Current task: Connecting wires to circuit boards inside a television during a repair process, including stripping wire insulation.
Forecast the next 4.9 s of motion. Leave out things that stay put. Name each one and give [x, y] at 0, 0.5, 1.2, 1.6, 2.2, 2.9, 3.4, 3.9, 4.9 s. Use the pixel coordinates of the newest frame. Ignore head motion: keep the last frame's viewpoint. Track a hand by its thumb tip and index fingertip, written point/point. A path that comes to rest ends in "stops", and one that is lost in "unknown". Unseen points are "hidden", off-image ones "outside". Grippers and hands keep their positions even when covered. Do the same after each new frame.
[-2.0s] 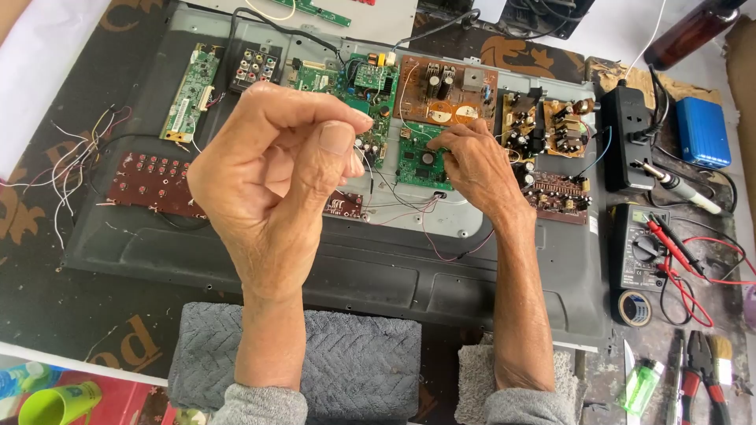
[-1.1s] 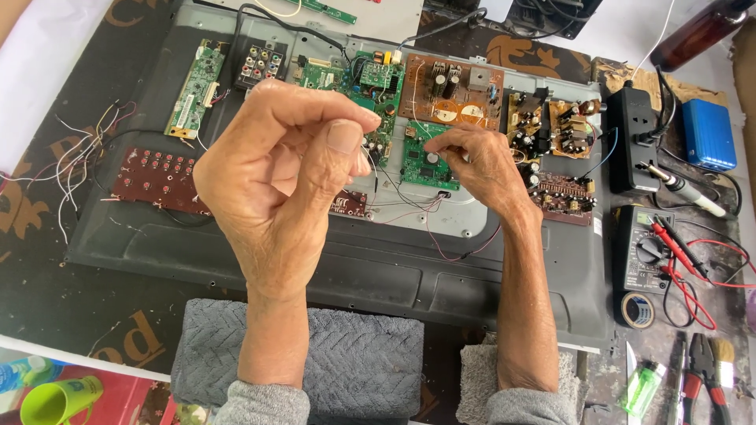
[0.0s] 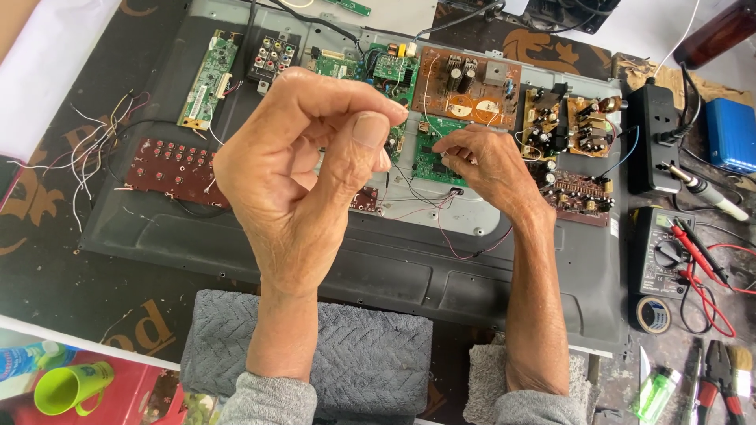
left hand: [371, 112]/[389, 118] [367, 113]/[390, 115] [359, 108]/[384, 113] [352, 113]/[373, 111] [312, 102]/[336, 98] [337, 109]/[360, 105] [362, 113]/[377, 111] [357, 114]/[372, 109] [261, 109]/[298, 109]
right hand: [446, 161]/[432, 153] [456, 159]/[436, 154] [431, 181]/[428, 185] [442, 185]/[440, 186] [426, 194]/[425, 194] [454, 170]/[457, 181] [465, 167]/[463, 176] [476, 142]/[477, 142] [457, 64]/[456, 71]

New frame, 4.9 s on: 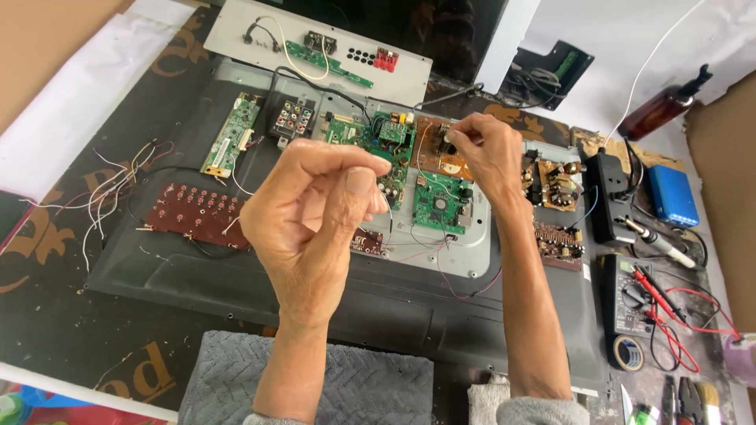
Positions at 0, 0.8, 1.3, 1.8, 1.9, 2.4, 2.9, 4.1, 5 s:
left hand: [362, 172]/[375, 171] [344, 173]/[373, 174] [364, 169]/[380, 173] [373, 174]/[381, 176] [371, 174]/[379, 177] [378, 178]/[384, 180] [366, 174]/[375, 176] [376, 183]/[379, 177] [381, 178]/[386, 179]
right hand: [453, 133]/[451, 138] [440, 134]/[421, 135] [441, 142]/[441, 134] [445, 148]/[441, 134] [449, 141]/[442, 132] [449, 142]/[439, 132] [474, 128]/[476, 133] [449, 144]/[450, 126] [496, 175]/[491, 175]

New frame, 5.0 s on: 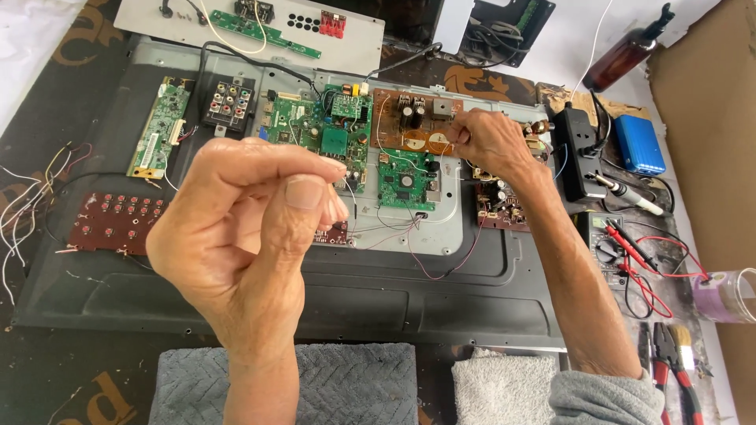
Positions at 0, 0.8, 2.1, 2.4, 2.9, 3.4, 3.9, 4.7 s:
left hand: [307, 181]/[323, 177] [309, 179]/[320, 174] [314, 176]/[328, 173] [324, 172]/[338, 173] [422, 157]/[431, 167] [452, 132]/[464, 128] [412, 128]/[417, 109] [414, 133]/[433, 107]
right hand: [466, 144]/[461, 145] [458, 126]/[455, 125] [462, 132]/[456, 131] [462, 135]/[456, 132] [462, 125]/[456, 130] [460, 131]/[456, 129] stops

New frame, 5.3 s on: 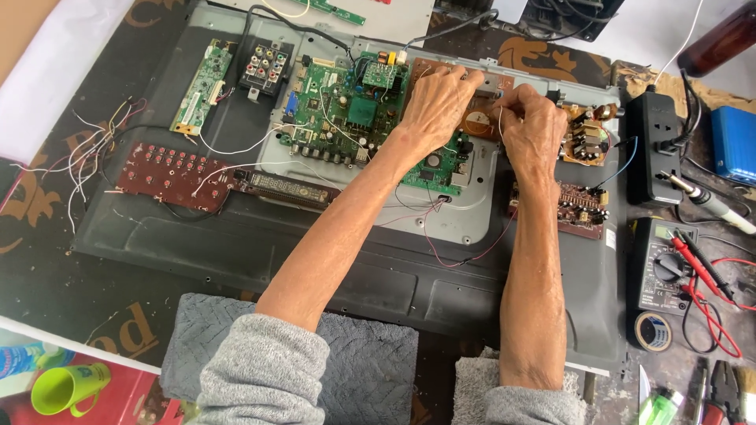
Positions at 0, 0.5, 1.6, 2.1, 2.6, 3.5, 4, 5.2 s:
brown circuit board with black capacitors: [469, 109] [469, 109] [460, 88] [448, 84] [445, 84] [437, 109] [439, 104] [455, 124]
thin white wire: [397, 109] [397, 109] [397, 109] [398, 72] [402, 64] [390, 145] [411, 97] [543, 21]
left hand: [460, 85]/[471, 79] [386, 38]/[392, 15] [410, 74]/[416, 61] [422, 97]/[398, 61] [395, 82]/[399, 83] [419, 71]/[426, 72] [418, 65]/[416, 69] [440, 101]/[465, 65]
right hand: [507, 115]/[498, 109] [519, 115]/[497, 102] [472, 88]/[469, 77] [453, 95]/[457, 85] [457, 97]/[457, 85] [438, 93]/[443, 81] [419, 77]/[424, 70] [481, 53]/[471, 66]

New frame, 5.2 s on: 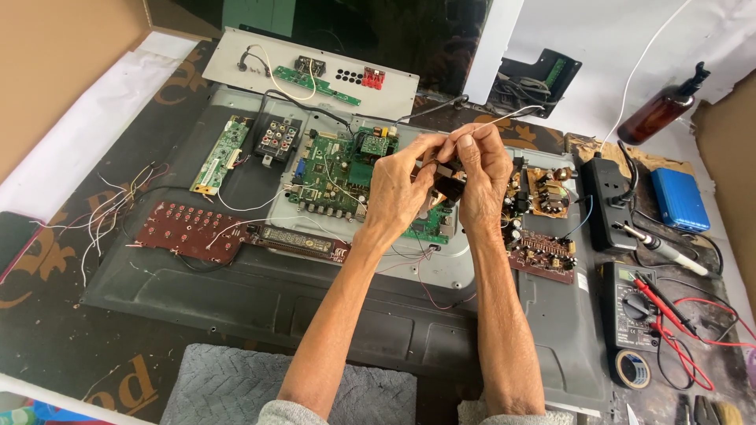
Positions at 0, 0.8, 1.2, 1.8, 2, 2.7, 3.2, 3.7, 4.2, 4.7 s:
brown circuit board with black capacitors: [442, 183] [435, 170] [433, 171] [437, 143] [441, 141] [447, 146] [436, 151] [435, 170] [438, 166] [454, 139]
thin white wire: [502, 117] [477, 165] [395, 320] [379, 357] stops
left hand: [431, 165]/[449, 138] [418, 160]/[426, 131] [413, 157]/[426, 134] [398, 139]/[398, 114] [406, 140]/[403, 118] [433, 147]/[426, 130] [407, 148]/[406, 113] [397, 143]/[410, 112] [390, 145]/[391, 95] [383, 136]/[390, 115]
right hand: [461, 131]/[454, 140] [437, 237]/[429, 236] [418, 299]/[406, 286] [503, 180]/[499, 185] [467, 152]/[474, 139] [461, 139]/[467, 139] [467, 172]/[460, 145] [468, 169]/[443, 173] [454, 173]/[458, 155] [468, 138]/[481, 117]

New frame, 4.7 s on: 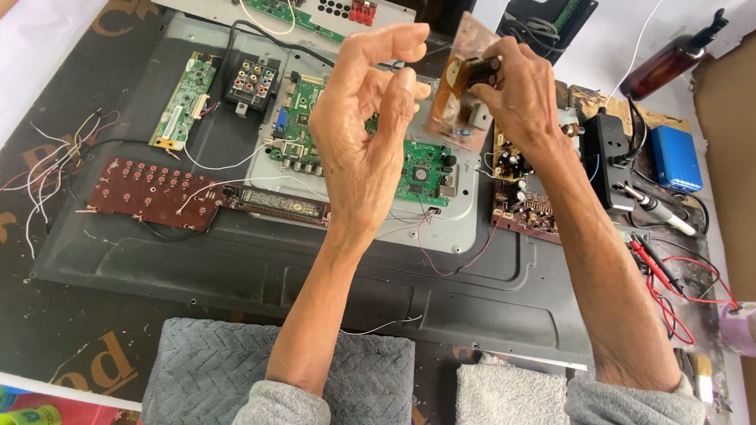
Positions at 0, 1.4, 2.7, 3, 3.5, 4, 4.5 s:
brown circuit board with black capacitors: [465, 85] [449, 125] [453, 112] stops
thin white wire: [378, 328] [378, 328] [373, 323] [385, 310] [492, 148] [504, 143] [511, 135]
left hand: [407, 73]/[418, 43] [417, 77]/[440, 57] unknown
right hand: [477, 85]/[495, 59] [460, 107]/[443, 104] [414, 314]/[416, 313] [438, 293]/[436, 297] [503, 138]/[508, 145] [515, 137]/[512, 140] [547, 131]/[531, 136]

